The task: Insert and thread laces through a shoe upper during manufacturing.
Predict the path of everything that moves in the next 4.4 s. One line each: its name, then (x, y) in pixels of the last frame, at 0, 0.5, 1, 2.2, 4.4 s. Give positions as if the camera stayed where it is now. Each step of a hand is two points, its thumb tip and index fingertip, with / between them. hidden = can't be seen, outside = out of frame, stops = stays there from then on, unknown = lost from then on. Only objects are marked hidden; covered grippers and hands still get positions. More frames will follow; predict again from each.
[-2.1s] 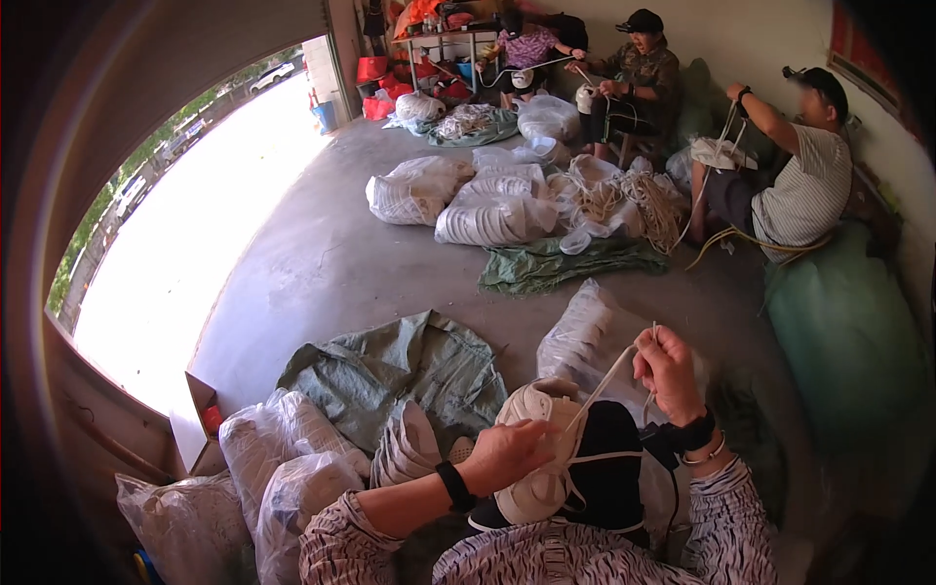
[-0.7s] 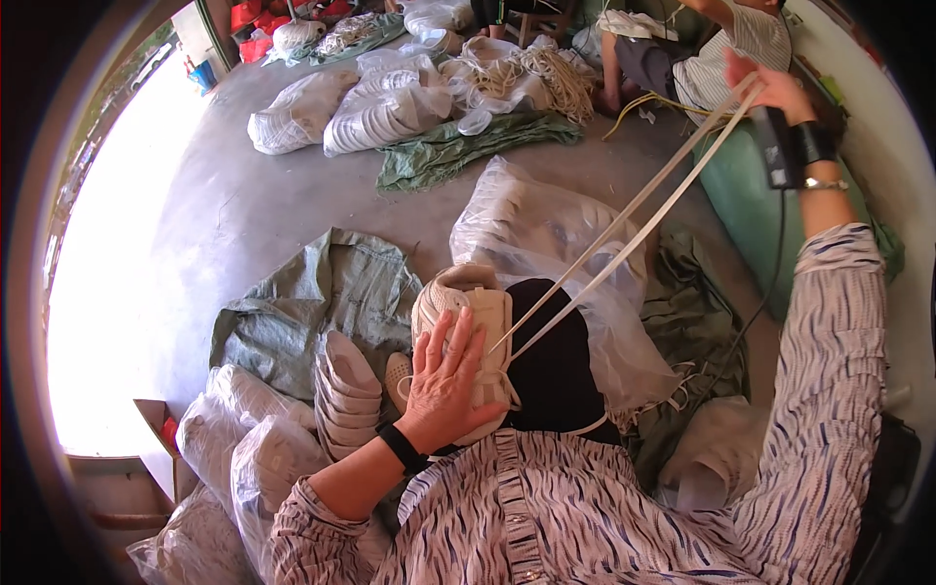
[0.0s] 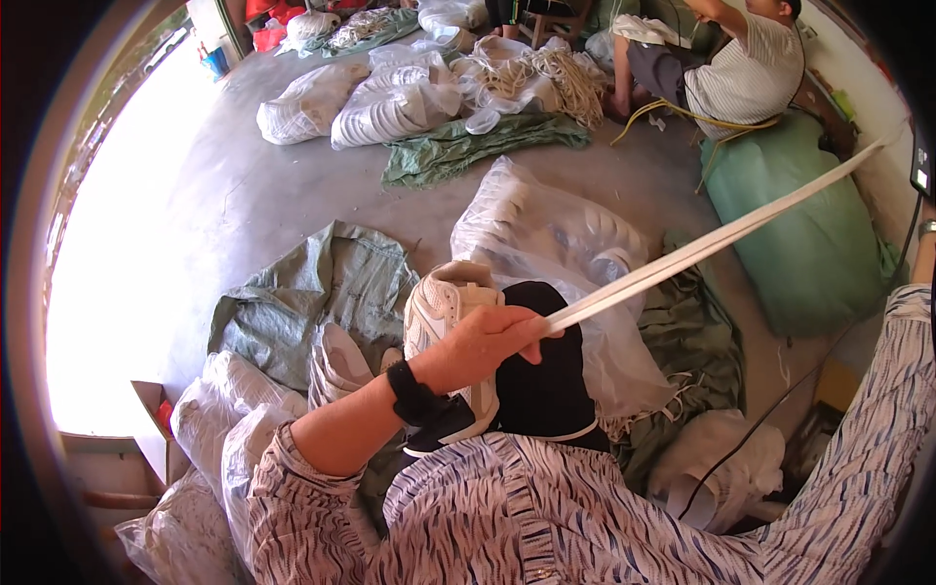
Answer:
flat cream shoelace: (673, 263) (532, 350) (488, 343) (507, 288) (468, 371)
left hand: (542, 325)/(556, 333) (522, 355)/(523, 356) (438, 380)/(450, 371) (469, 418)/(483, 395) (280, 329)/(288, 352)

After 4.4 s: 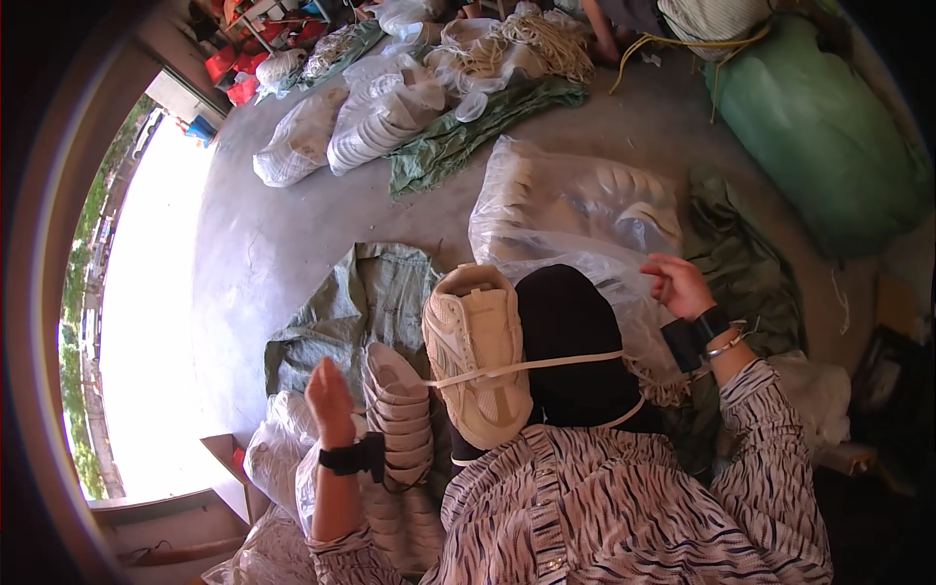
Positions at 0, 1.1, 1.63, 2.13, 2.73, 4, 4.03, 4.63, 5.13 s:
cream sneaker upper: (477, 355) (486, 350) (490, 351) (495, 349) (500, 341) (509, 338) (511, 338) (513, 344) (504, 346)
flat cream shoelace: (505, 369) (501, 370) (500, 372) (502, 368) (511, 350) (493, 361) (493, 366) (501, 352) (511, 357)
left hand: (318, 366)/(330, 385) (463, 371)/(469, 382) (463, 369)/(473, 382) (473, 362)/(465, 356) (494, 331)/(512, 304) (479, 321)/(480, 321) (485, 325)/(484, 322) (222, 377)/(234, 384) (477, 375)/(477, 360)
right hand: (662, 261)/(657, 259) (539, 360)/(545, 355) (535, 363)/(534, 358) (534, 359)/(524, 347) (535, 353)/(524, 341) (506, 369)/(499, 359) (495, 367)/(488, 361) (775, 219)/(765, 214) (556, 347)/(551, 356)

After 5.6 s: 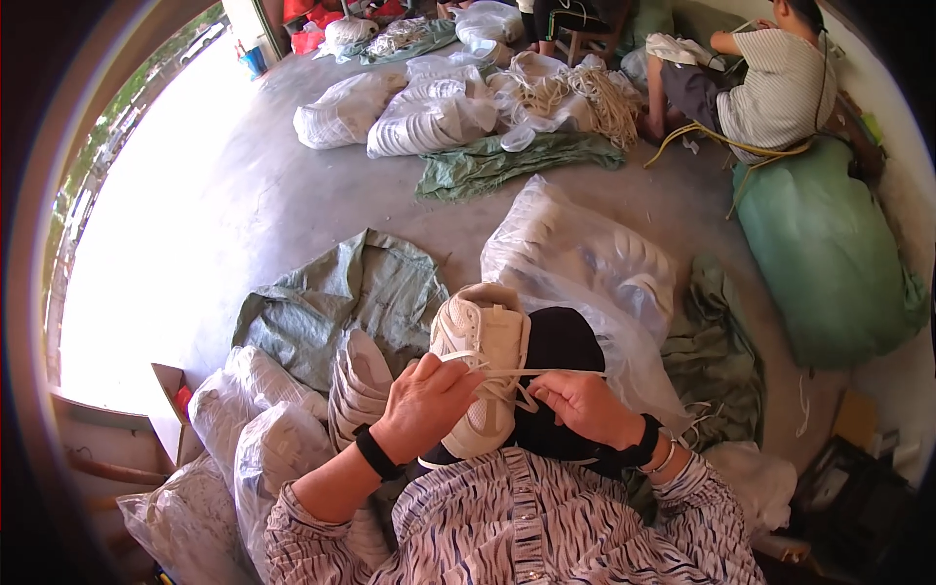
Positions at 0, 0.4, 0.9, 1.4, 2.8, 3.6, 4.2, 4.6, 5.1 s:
flat cream shoelace: (500, 376) (500, 375) (505, 377) (509, 371) (474, 369) (478, 373) (487, 378) stops
left hand: (465, 402)/(472, 382) (455, 392)/(460, 381) (474, 387)/(474, 380) (472, 366)/(476, 354) (363, 286)/(373, 286) (355, 358)/(359, 358) (444, 358)/(448, 360) (448, 370)/(443, 372) (452, 375)/(451, 383)
right hand: (540, 398)/(534, 393) (540, 358)/(534, 356) (532, 356)/(528, 365) (567, 342)/(564, 347) (514, 396)/(509, 390) (603, 374)/(595, 380) (519, 381)/(528, 383) stops

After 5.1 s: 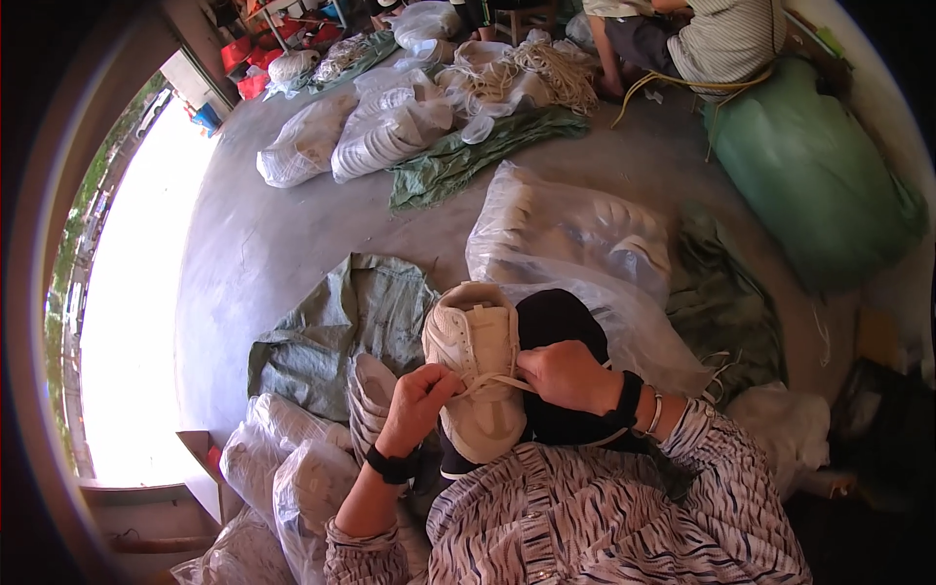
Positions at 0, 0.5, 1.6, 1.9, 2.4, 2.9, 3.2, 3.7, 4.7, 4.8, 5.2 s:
flat cream shoelace: (488, 380) (503, 377) hidden hidden (482, 366) (493, 356) (519, 352) (502, 370) (489, 369) (488, 372) (480, 361)
left hand: (456, 379)/(457, 387) (467, 365)/(460, 371) (488, 315)/(493, 304) (486, 313)/(494, 288) (406, 295)/(428, 306) (382, 359)/(383, 342) (494, 395)/(495, 373) (480, 376)/(464, 369) (450, 359)/(437, 365) (448, 356)/(443, 362) (405, 324)/(413, 324)
right hand: (524, 374)/(529, 371) (533, 370)/(537, 365) (498, 344)/(487, 344) (490, 352)/(486, 357) (643, 268)/(634, 278) (651, 273)/(646, 279) (531, 402)/(531, 394) (533, 341)/(535, 334) (533, 401)/(526, 387) (537, 401)/(535, 384) (527, 336)/(521, 330)

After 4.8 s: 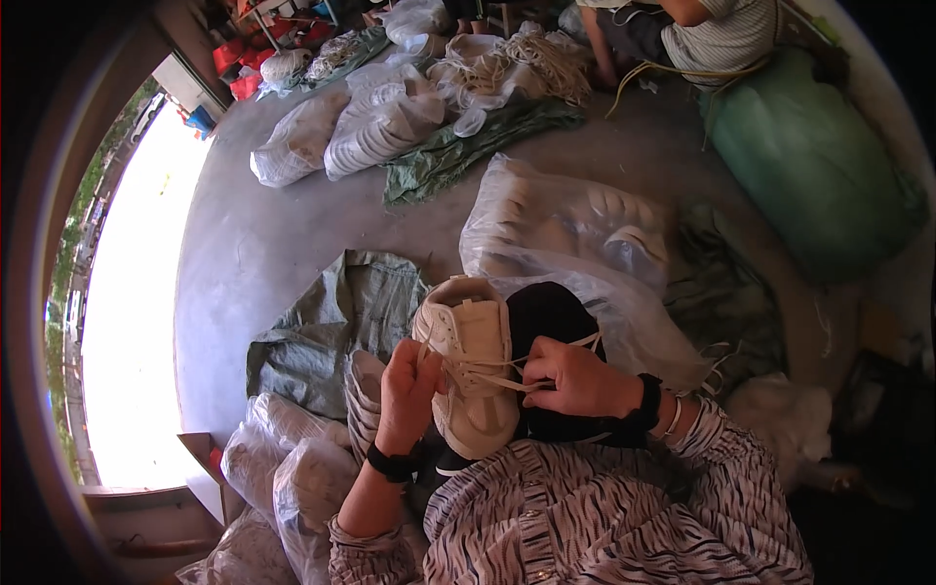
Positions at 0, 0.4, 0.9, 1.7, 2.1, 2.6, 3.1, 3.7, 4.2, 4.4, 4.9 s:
cream sneaker upper: (467, 366) (468, 363) (468, 363) (468, 363) (471, 361) (474, 361) (472, 363) (470, 357) (482, 373) (485, 367) (493, 371)
flat cream shoelace: (480, 370) (472, 359) (462, 364) (476, 361) (488, 361) (481, 364) stops
left hand: (439, 354)/(434, 361) (395, 323)/(403, 323) (354, 318)/(358, 318) (362, 363)/(372, 373) (473, 361)/(465, 349) (444, 359)/(442, 366) (450, 363)/(446, 377) (451, 351)/(446, 345) (479, 343)/(494, 314) (479, 327)/(484, 317) (472, 317)/(476, 307)
right hand: (531, 399)/(528, 382) (519, 333)/(512, 327) (507, 379)/(499, 375) (620, 303)/(615, 299) (529, 345)/(522, 335) (520, 349)/(522, 344) (521, 355)/(518, 353) (520, 338)/(509, 323) (519, 351)/(499, 334) (502, 342)/(482, 314) (498, 323)/(487, 319)

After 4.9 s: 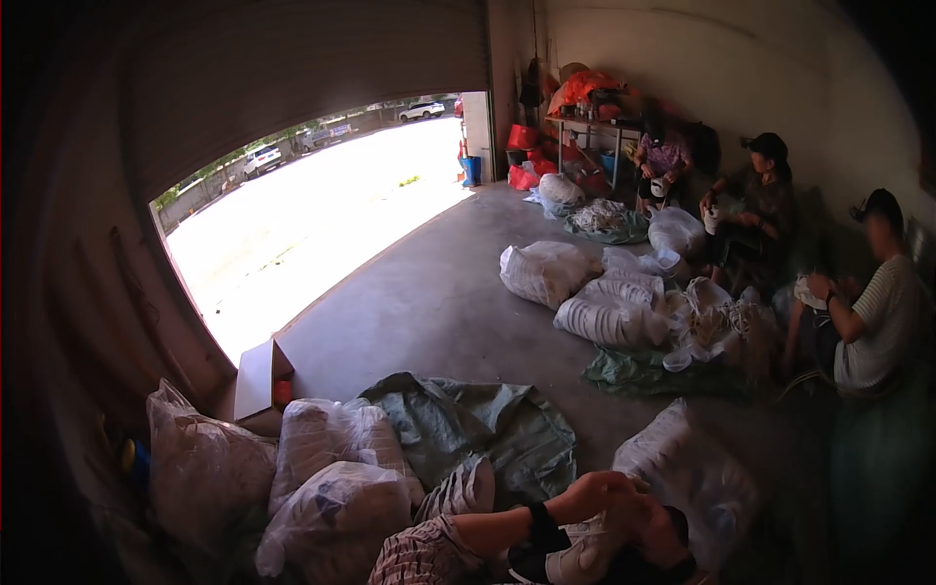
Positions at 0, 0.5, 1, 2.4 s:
flat cream shoelace: (613, 525) (634, 525) (607, 520) (610, 521)
left hand: (625, 495)/(630, 491) (652, 518)/(658, 507) (504, 414)/(523, 418) (587, 497)/(575, 510)
right hand: (635, 509)/(629, 503) (674, 504)/(664, 514) (794, 545)/(787, 549) (649, 542)/(648, 543)

